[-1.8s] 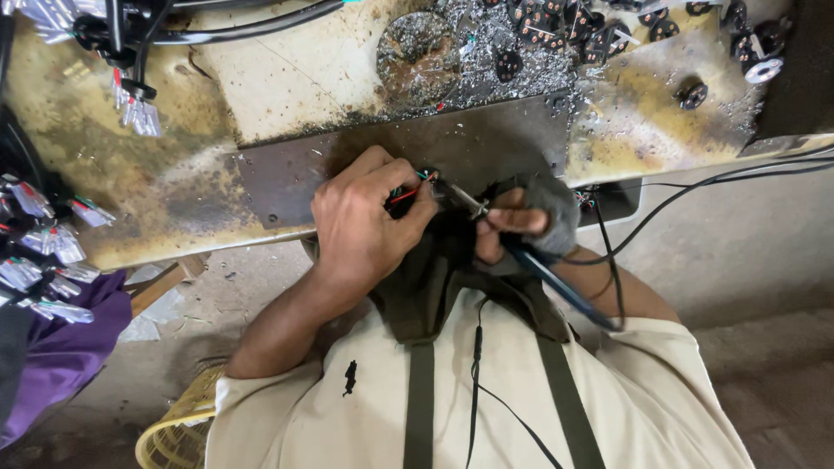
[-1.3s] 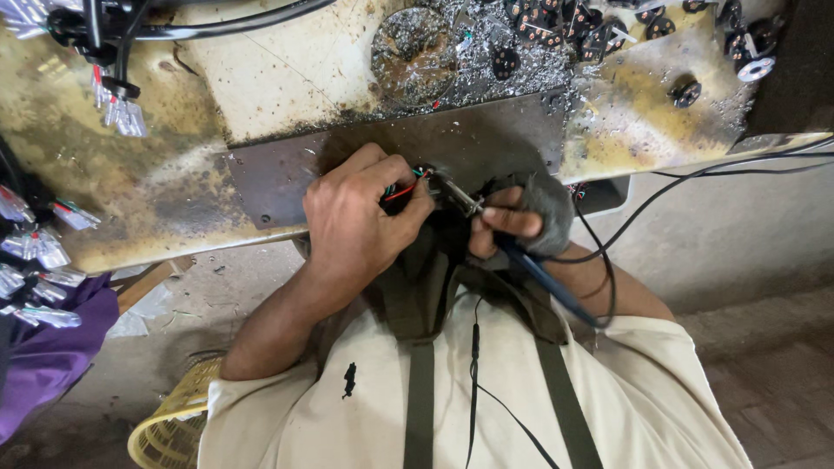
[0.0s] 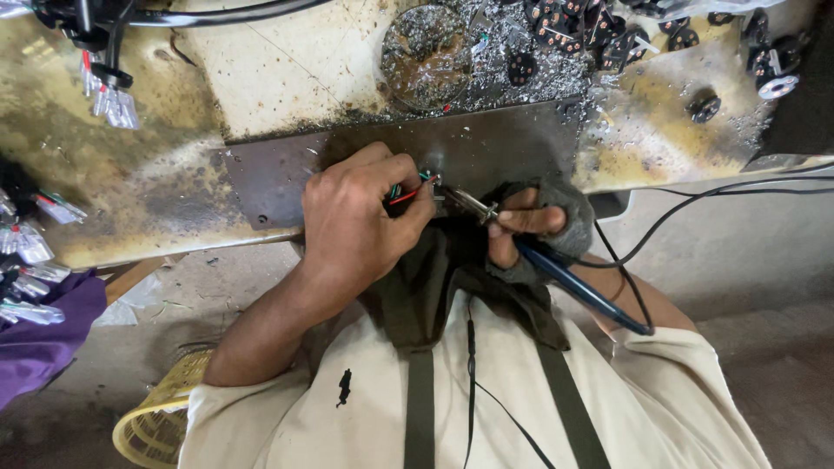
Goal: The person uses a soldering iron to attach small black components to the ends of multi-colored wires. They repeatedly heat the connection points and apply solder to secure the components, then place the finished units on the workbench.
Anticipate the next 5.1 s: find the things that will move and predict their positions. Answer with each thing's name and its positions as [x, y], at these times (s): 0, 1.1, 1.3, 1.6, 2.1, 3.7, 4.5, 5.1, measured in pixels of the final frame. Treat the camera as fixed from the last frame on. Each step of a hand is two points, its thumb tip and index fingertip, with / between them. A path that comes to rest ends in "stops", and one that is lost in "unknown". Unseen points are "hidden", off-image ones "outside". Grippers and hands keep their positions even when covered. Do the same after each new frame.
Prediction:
blue soldering iron: [534, 255] [491, 146] [466, 13] [445, 127] [279, 74] [316, 84] [324, 64] [353, 27]
black cable with colored wires: [399, 197] [274, 138] [217, 111] [209, 108] [126, 83] outside hidden hidden
small round black component: [431, 180] [431, 180] [431, 180] [431, 180] [431, 180] [149, 34] hidden hidden
left hand: [427, 186]/[404, 193] [312, 131]/[285, 137] [259, 105]/[233, 116] [248, 95]/[220, 110] [172, 73]/[132, 82] outside unknown
right hand: [488, 226]/[505, 220] [398, 97]/[413, 74] outside [399, 73]/[425, 53] [281, 51]/outside [206, 41]/outside [241, 34]/outside [245, 43]/outside

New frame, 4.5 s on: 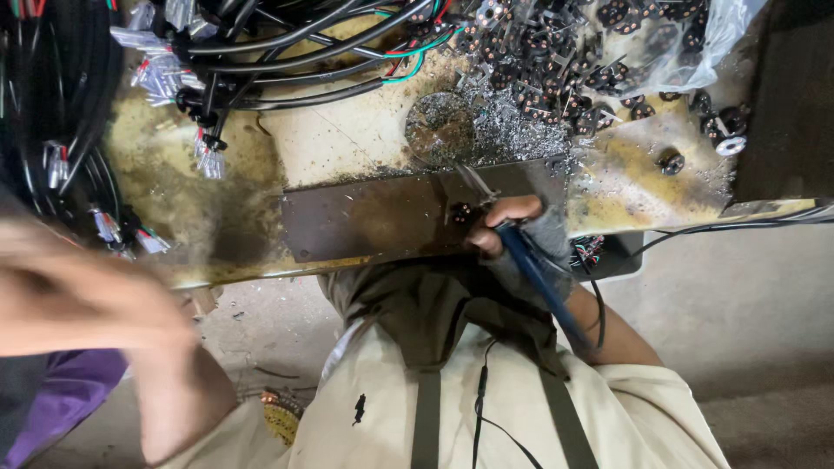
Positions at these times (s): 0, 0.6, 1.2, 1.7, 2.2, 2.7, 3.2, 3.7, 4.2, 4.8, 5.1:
blue soldering iron: [519, 250] [543, 243] [550, 240] [552, 244] [540, 239] [534, 249] [532, 255] [546, 266] [543, 269] [540, 273] [525, 279]
black cable with colored wires: hidden [464, 248] [445, 237] [429, 225] [424, 201] [412, 162] [410, 216] [414, 214] stops
small round black component: [461, 215] [458, 212] [458, 212] [458, 212] [458, 212] [474, 211] [443, 197] stops
left hand: [125, 217]/[90, 197] [468, 265]/[454, 261] [451, 235]/[449, 228] [453, 221]/[442, 210] [435, 187]/[426, 186] [435, 162]/[418, 163] [440, 211]/[430, 205] stops
right hand: [475, 233]/[506, 216] [483, 241]/[536, 207] [483, 220]/[524, 200] [479, 233]/[512, 214] [470, 215]/[482, 206] [486, 228]/[507, 212] [486, 229]/[511, 208] [503, 236]/[523, 225] [504, 240]/[515, 229] [501, 243]/[514, 239] [499, 250]/[512, 247]

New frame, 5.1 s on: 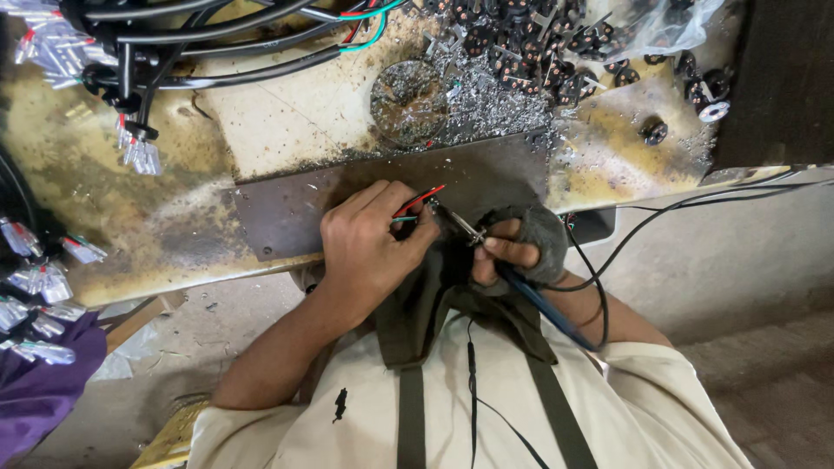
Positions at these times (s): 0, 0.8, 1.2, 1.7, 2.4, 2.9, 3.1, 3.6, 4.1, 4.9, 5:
blue soldering iron: [512, 276] [504, 255] [527, 261] [524, 257] [520, 258] [490, 243] [545, 231] [501, 228] [509, 251] [512, 207] [518, 207]
black cable with colored wires: [396, 215] [392, 209] [390, 206] [388, 206] [387, 206] [386, 202] [389, 200] [391, 213] [393, 219] [410, 189] [411, 190]
left hand: [426, 210]/[410, 212] [420, 202]/[406, 206] [419, 200]/[404, 202] [417, 198]/[402, 198] [413, 198]/[398, 199] [414, 195]/[397, 196] [413, 195]/[398, 192] [405, 206]/[395, 191] [407, 195]/[395, 191] [420, 192]/[414, 184] [417, 195]/[414, 181]
right hand: [484, 248]/[499, 247] [473, 234]/[489, 224] [487, 246]/[495, 226] [487, 237]/[497, 222] [490, 236]/[500, 220] [471, 228]/[480, 216] [487, 213]/[500, 181] [430, 227]/[436, 210] [444, 243]/[440, 228] [430, 187]/[436, 181] [441, 192]/[459, 181]

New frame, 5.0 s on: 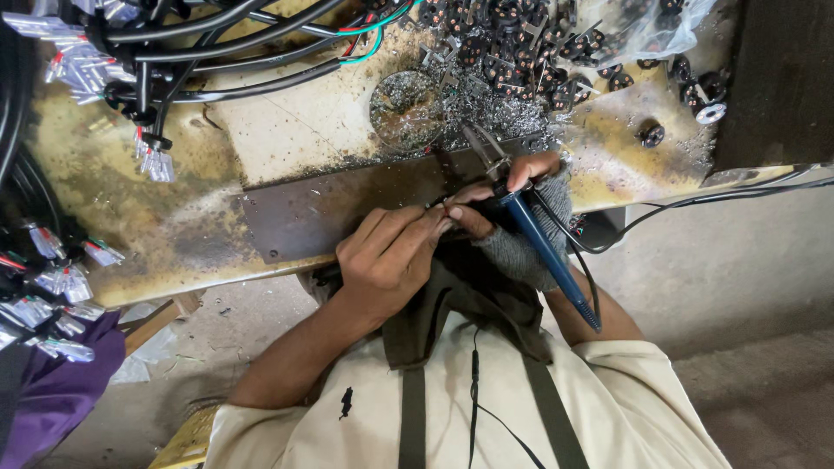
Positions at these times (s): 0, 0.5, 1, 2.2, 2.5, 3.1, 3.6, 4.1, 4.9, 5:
blue soldering iron: [529, 227] [515, 231] [499, 238] [480, 242] [480, 244] [517, 273] [525, 274] [519, 283] [511, 283] [523, 275]
black cable with colored wires: [430, 212] [379, 176] [387, 226] [408, 223] [404, 223] [396, 223] stops
small round black component: [437, 203] [414, 174] [431, 218] [427, 200] [423, 199] [414, 197] stops
left hand: [436, 218]/[434, 207] [395, 148]/[382, 158] [411, 203]/[397, 215] [411, 218]/[404, 213] [409, 213]/[404, 205] [417, 211]/[398, 215] stops
right hand: [457, 213]/[474, 203] [451, 209]/[465, 206] [434, 231]/[446, 216] [437, 235]/[456, 231] [441, 241]/[450, 213] [471, 238]/[485, 231] [477, 235]/[484, 233] [481, 252]/[495, 244] [472, 257]/[485, 250] [479, 249]/[494, 240]

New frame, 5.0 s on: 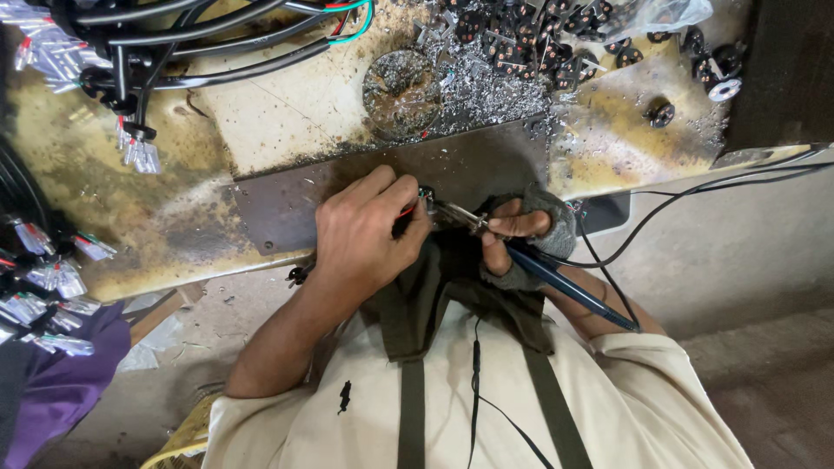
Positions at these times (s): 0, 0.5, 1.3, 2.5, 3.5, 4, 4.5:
blue soldering iron: [529, 262] [520, 266] [500, 237] [519, 92] [459, 221] [499, 200] [482, 201]
black cable with colored wires: [401, 218] [402, 219] [401, 215] [393, 206] [391, 204] [391, 199] [391, 194]
small round black component: [425, 195] [425, 195] [425, 195] [425, 195] [425, 195] [407, 166] [398, 164]
left hand: [421, 203]/[406, 202] [421, 203]/[409, 201] [421, 201]/[406, 198] [412, 192]/[397, 194] [409, 193]/[392, 189] [405, 186]/[391, 183] [404, 185]/[387, 190]
right hand: [484, 236]/[499, 227] [486, 229]/[493, 225] [467, 219]/[488, 198] [491, 31]/[502, 9] [453, 193]/[436, 166] [440, 179]/[487, 143] [429, 178]/[469, 145]

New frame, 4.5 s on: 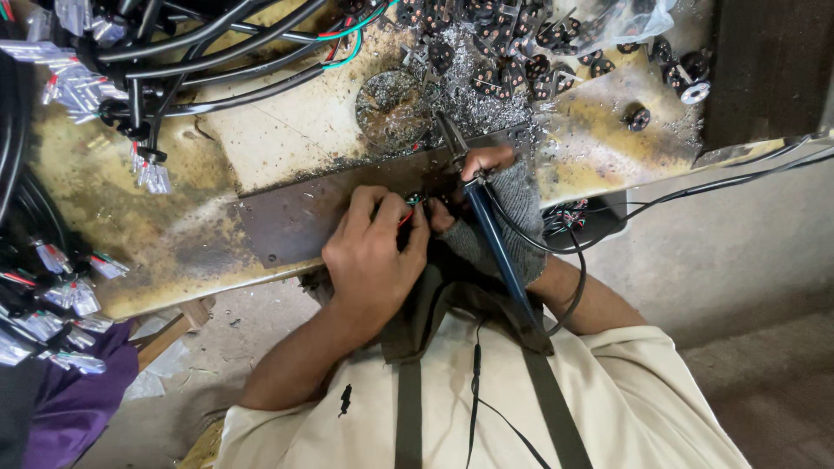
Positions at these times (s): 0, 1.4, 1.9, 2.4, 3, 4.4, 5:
blue soldering iron: [486, 221] [477, 222] [480, 223] [485, 225] [525, 215] [516, 220] [492, 227]
black cable with colored wires: hidden hidden hidden hidden [430, 234] [399, 238] [376, 162]
left hand: [416, 211]/[400, 216] [10, 149]/outside unknown
right hand: [437, 203]/[472, 173] [425, 193]/[460, 181] [427, 196]/[460, 184] [441, 206]/[458, 189] [457, 214]/[500, 175] [446, 212]/[458, 207] [449, 207]/[463, 195]

